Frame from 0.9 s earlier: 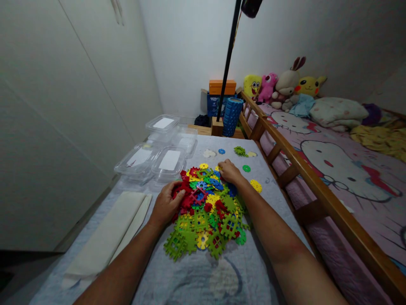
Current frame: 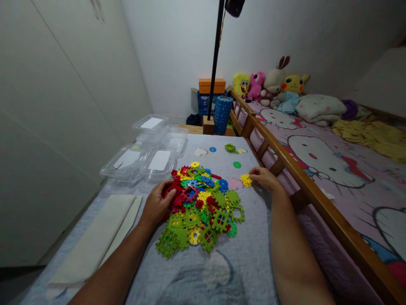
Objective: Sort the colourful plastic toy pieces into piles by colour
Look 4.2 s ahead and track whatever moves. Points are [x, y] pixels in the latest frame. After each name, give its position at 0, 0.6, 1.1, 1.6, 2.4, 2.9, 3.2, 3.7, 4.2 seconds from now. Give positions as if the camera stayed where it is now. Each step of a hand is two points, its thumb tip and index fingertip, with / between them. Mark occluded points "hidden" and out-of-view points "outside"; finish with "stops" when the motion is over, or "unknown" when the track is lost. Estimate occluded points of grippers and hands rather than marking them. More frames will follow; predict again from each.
yellow plastic gear: [195, 165] [195, 165] [194, 164] [206, 157] [245, 180] stops
green plastic frame piece: hidden hidden hidden hidden hidden [198, 170] [196, 169] [237, 149] [237, 150]
right hand: [248, 177]/[249, 177] [237, 173]/[236, 173] [195, 166]/[196, 166] [207, 158]/[207, 161] [247, 180]/[248, 179] [202, 174]/[199, 171] [199, 173]/[193, 173] [240, 152]/[236, 150] [240, 153]/[238, 150]

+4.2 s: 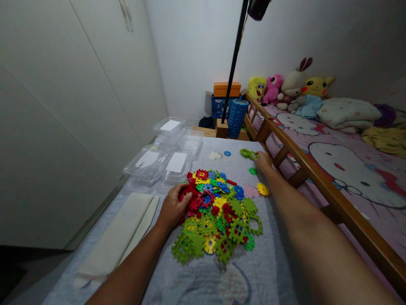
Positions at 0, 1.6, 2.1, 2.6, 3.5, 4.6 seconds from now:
green toothed plastic tile: hidden [249, 206] [249, 206] [249, 206] hidden [239, 198]
right hand: [256, 159]/[254, 156] [260, 154]/[266, 154] [258, 160]/[255, 157] [258, 159]/[255, 155] [223, 160]/[223, 157] [235, 194]/[231, 192]

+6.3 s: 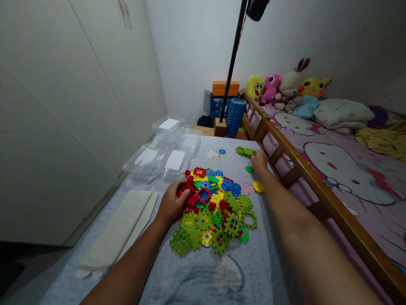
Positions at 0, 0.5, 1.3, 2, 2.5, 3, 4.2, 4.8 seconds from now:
blue plastic gear: [227, 185] [227, 185] [227, 185] [227, 185] [232, 163] [223, 151] stops
blue plastic gear: hidden hidden hidden hidden [226, 187] [226, 187] [227, 186] [229, 162]
right hand: [253, 157]/[250, 153] [257, 170]/[253, 167] [249, 162]/[245, 157] [227, 186]/[224, 182] [233, 162]/[233, 160] [226, 153]/[225, 150] [231, 189]/[229, 183] [230, 161]/[234, 160]

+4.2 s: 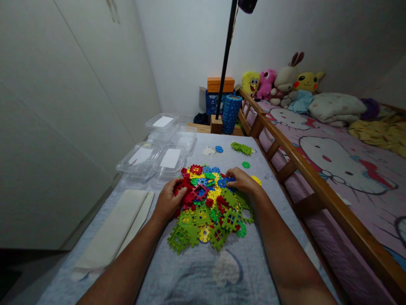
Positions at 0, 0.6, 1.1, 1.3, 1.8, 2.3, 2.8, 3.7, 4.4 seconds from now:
blue plastic gear: [224, 182] [226, 158] [219, 148] [218, 149] [218, 149] [218, 149] [218, 149] hidden hidden
blue plastic gear: [233, 185] [233, 185] [233, 185] [233, 185] [232, 184] [232, 184] [230, 169] [219, 149] [219, 149]
right hand: [228, 185]/[226, 179] [227, 158]/[230, 156] [223, 151]/[220, 148] [224, 152]/[220, 148] [233, 182]/[231, 178] [235, 185]/[234, 182] [231, 170]/[235, 168] [224, 154]/[222, 149] [233, 189]/[232, 183]

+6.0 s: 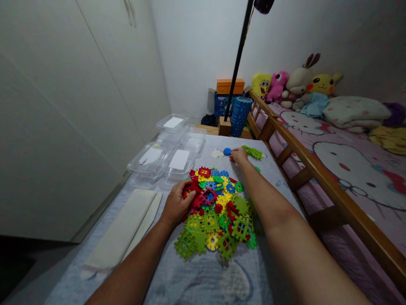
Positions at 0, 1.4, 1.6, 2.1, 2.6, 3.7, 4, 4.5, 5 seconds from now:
green toothed plastic plate: [240, 205] [242, 203] [245, 194] [252, 152] [252, 151] [258, 155] stops
red plastic bar: hidden hidden hidden [246, 209] [246, 209] [246, 209] [246, 211] [244, 209] [265, 215]

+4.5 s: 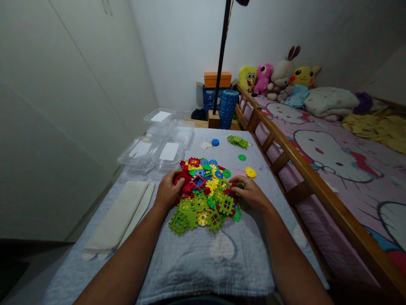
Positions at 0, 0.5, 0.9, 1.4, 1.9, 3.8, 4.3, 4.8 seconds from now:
red plastic bar: [230, 190] [249, 194] [263, 197] stops
green square window tile: [226, 204] [226, 204] [226, 204] [226, 204] [226, 205] hidden hidden [241, 141]

